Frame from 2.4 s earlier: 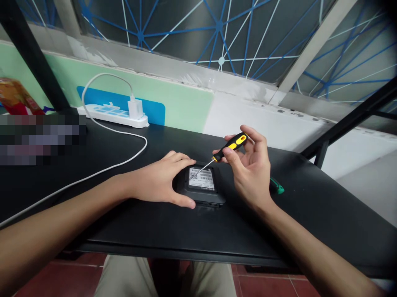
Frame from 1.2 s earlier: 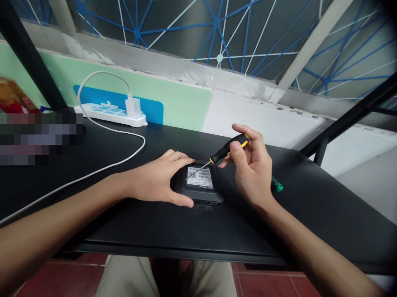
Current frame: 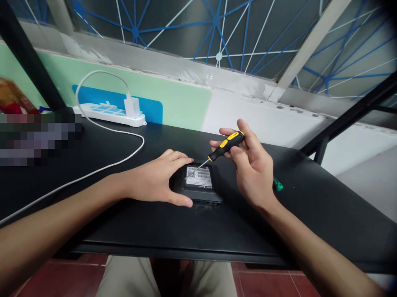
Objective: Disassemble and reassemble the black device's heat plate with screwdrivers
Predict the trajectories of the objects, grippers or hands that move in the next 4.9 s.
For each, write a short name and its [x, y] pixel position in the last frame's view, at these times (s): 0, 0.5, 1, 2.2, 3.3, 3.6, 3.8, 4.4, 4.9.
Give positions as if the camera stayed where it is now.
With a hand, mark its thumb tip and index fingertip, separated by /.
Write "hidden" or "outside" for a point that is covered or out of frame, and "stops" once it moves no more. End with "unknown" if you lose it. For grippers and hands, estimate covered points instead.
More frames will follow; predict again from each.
black and yellow screwdriver: [218, 152] [218, 153] [242, 143] [242, 143] [242, 143] [242, 143] [243, 144] [240, 143] [237, 150]
right hand: [231, 144]/[235, 119] [220, 147]/[233, 123] [242, 133]/[260, 120] [248, 131]/[260, 121] [247, 130]/[259, 123] [253, 128]/[260, 124] [248, 130]/[261, 125] [244, 132]/[260, 120] [238, 133]/[247, 119]

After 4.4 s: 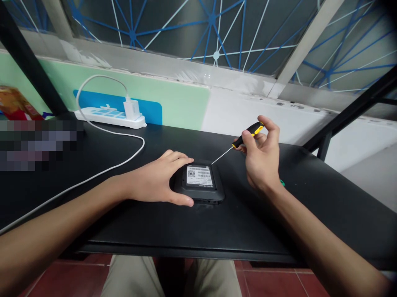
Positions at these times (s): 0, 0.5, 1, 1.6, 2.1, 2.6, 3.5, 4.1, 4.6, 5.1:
black and yellow screwdriver: [240, 141] [237, 149] [237, 151] [239, 151] [238, 151] [239, 151] [237, 148] [218, 150] stops
right hand: [244, 130]/[259, 118] [237, 131]/[245, 117] [245, 133]/[247, 120] [255, 129]/[249, 122] [248, 128]/[248, 121] [250, 127]/[249, 121] [241, 130]/[246, 115] [222, 141]/[238, 128] [229, 138]/[233, 127] [230, 137]/[232, 125]

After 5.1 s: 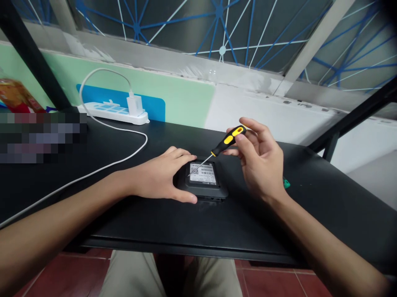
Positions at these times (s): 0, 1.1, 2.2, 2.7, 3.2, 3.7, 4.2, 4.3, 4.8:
black and yellow screwdriver: [220, 148] [221, 147] hidden hidden [275, 163] [242, 159] [248, 172] stops
green and black screwdriver: [286, 183] [286, 183] [286, 183] [286, 183] [286, 183] [286, 183] [286, 183] [286, 183] [291, 158]

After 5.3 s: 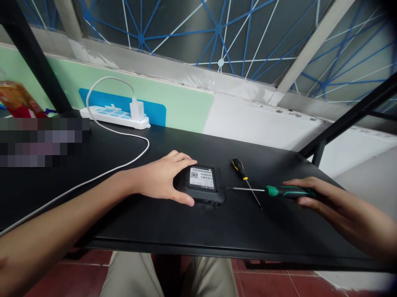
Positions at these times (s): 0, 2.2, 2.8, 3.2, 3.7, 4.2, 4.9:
green and black screwdriver: [279, 191] hidden [269, 169] [266, 164] [264, 160] [273, 176] [264, 175]

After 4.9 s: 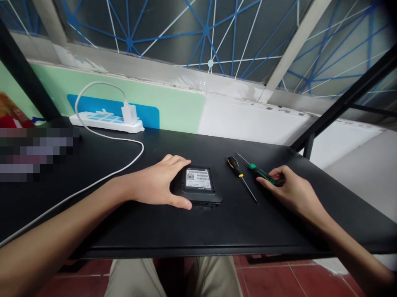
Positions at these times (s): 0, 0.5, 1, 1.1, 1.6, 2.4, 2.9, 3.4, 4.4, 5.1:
left hand: [191, 207]/[193, 162] [192, 209]/[193, 161] [196, 208]/[193, 160] [195, 209]/[193, 160] [191, 211]/[192, 160] [195, 225]/[196, 161] [194, 227]/[193, 166] [189, 228]/[192, 164] [191, 206]/[191, 154] [194, 200]/[190, 148]
right hand: [257, 178]/[271, 177] [198, 159]/[206, 166] [203, 155]/[210, 169] [204, 156]/[210, 169] [201, 149]/[209, 170] [204, 153]/[209, 168] [201, 157]/[203, 168] [200, 193]/[198, 158] [204, 206]/[198, 154] [205, 200]/[202, 146]

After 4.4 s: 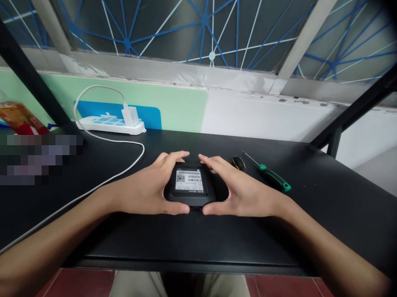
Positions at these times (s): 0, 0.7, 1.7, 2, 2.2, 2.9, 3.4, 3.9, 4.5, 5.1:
black device cover with label and heat plate: [189, 182] [192, 178] [208, 159] [204, 163] [205, 164] [202, 153] [202, 154] [204, 154] [204, 154] [205, 183]
device base with green circuit board: [195, 207] [199, 207] [144, 191] [139, 199] stops
left hand: [188, 213]/[190, 155] [191, 207]/[187, 148] [135, 212]/[150, 159] [177, 191]/[178, 144] [202, 192]/[205, 144] [208, 178]/[215, 127] [206, 178]/[199, 132] [201, 172]/[198, 135] [199, 170]/[195, 137] [191, 214]/[199, 158]
right hand: [203, 212]/[198, 155] [204, 207]/[200, 147] [217, 181]/[216, 133] [213, 185]/[214, 137] [212, 188]/[215, 137] [202, 196]/[217, 124] [202, 191]/[214, 133] [203, 183]/[220, 137] [207, 180]/[223, 132] [223, 217]/[213, 149]

